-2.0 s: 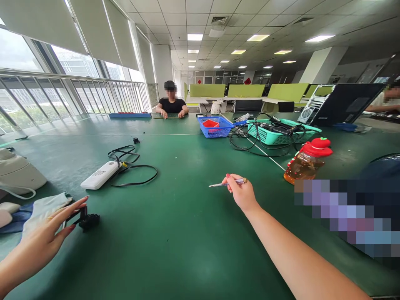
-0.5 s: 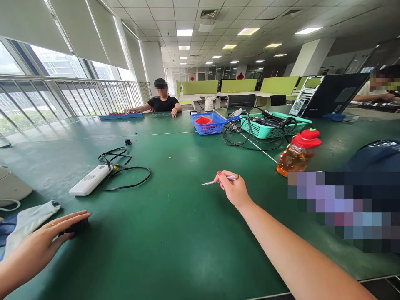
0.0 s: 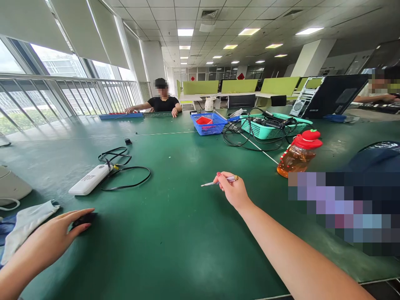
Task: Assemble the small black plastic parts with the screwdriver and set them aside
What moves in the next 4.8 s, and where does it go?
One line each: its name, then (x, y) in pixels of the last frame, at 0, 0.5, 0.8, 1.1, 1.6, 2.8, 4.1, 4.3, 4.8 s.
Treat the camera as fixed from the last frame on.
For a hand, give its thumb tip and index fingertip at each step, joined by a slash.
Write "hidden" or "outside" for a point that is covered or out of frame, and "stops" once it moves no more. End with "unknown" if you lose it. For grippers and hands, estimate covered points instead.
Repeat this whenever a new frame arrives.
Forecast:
slim silver screwdriver: (220, 182) (224, 179) (221, 184) (215, 188) (214, 192) (216, 191) (223, 177) (221, 178) (221, 182)
black plastic housing: (142, 205) (198, 188) stops
right hand: (217, 172)/(215, 186) (221, 171)/(218, 181) (218, 175)/(217, 187) (211, 183)/(209, 191) (208, 191)/(206, 196) (210, 189)/(209, 196) (222, 168)/(221, 175) (219, 169)/(219, 176) (216, 173)/(216, 184)

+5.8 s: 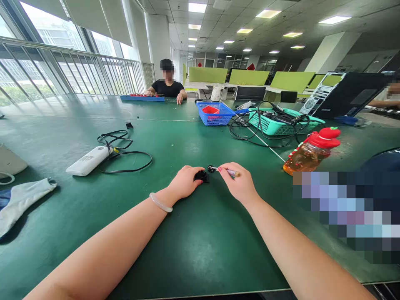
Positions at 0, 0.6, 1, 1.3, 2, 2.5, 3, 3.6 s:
slim silver screwdriver: (225, 170) (225, 177) (217, 182) (221, 176) (229, 168) (231, 168) stops
black plastic housing: (201, 177) (201, 177) (201, 176) (201, 177) (200, 176) (199, 175) (200, 176) (198, 192)
left hand: (201, 181)/(205, 170) (202, 182)/(204, 170) (202, 183)/(204, 171) (202, 182)/(204, 171) (186, 171)/(193, 165) (204, 178)/(204, 165) (206, 183)/(206, 167) (203, 195)/(207, 191)
right hand: (220, 167)/(217, 173) (219, 169)/(217, 180) (211, 179)/(210, 187) (216, 173)/(214, 179) (224, 163)/(221, 169) (228, 162)/(223, 171) (229, 160)/(225, 173) (231, 160)/(225, 173)

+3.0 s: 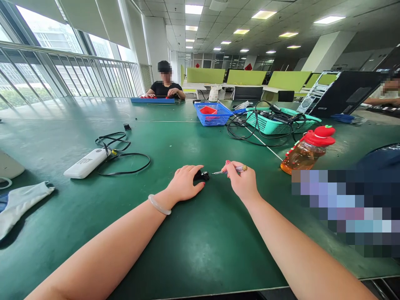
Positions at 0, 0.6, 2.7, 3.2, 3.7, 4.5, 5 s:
black plastic housing: (198, 177) (196, 193) hidden hidden hidden hidden hidden
black plastic housing: hidden hidden hidden hidden (74, 207) (76, 206) (193, 182)
left hand: (204, 183)/(204, 167) (202, 195)/(206, 192) unknown

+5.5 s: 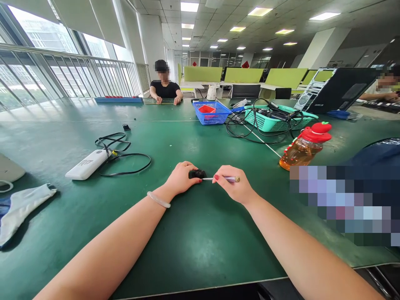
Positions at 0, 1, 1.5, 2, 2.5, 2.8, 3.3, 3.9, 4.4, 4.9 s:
small black plastic insert: hidden hidden hidden hidden hidden (202, 168) (200, 155) stops
right hand: (214, 175)/(214, 185) (212, 176)/(212, 185) (213, 173)/(213, 183) (213, 177)/(212, 186) (212, 176)/(210, 184) (213, 172)/(213, 179) (215, 165)/(213, 175) (217, 166)/(217, 178) (210, 175)/(211, 187) (215, 168)/(214, 178)

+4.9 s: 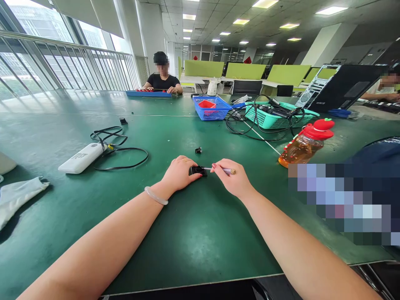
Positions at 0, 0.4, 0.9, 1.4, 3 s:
slim silver screwdriver: (219, 170) (221, 160) (212, 153) (215, 157) (220, 166)
black plastic housing: (198, 171) (198, 171) (200, 172) (187, 165) (58, 209)
small black plastic insert: (198, 150) (198, 150) (198, 150) (200, 164) hidden
left hand: (201, 175)/(199, 168) (188, 163)/(190, 159) (206, 177)/(208, 166) (187, 165)/(192, 160) (70, 209)/(78, 201)
right hand: (213, 164)/(212, 174) (219, 158)/(216, 157) (210, 155)/(208, 153) (221, 152)/(215, 156) (230, 151)/(227, 161)

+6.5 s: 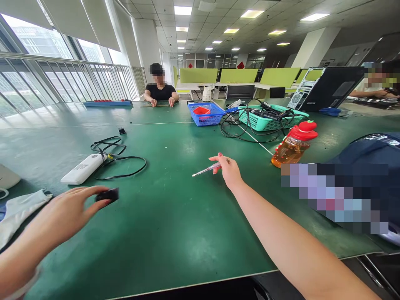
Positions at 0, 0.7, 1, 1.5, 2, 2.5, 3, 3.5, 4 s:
slim silver screwdriver: (208, 169) (210, 176) (205, 178) (205, 181) (206, 179) (211, 174) (209, 172) (211, 168) (211, 172)
black plastic housing: (108, 196) (190, 175) stops
small black plastic insert: hidden hidden hidden hidden hidden hidden (191, 168) (202, 159) (202, 159)
left hand: (107, 200)/(106, 191) (193, 180)/(193, 170) stops
right hand: (218, 153)/(209, 160) (205, 168)/(207, 180) (201, 172)/(202, 181) (200, 176)/(202, 184) (200, 175)/(202, 183) (211, 163)/(208, 178) (206, 167)/(205, 176) (208, 159)/(207, 172) (205, 160)/(208, 176)

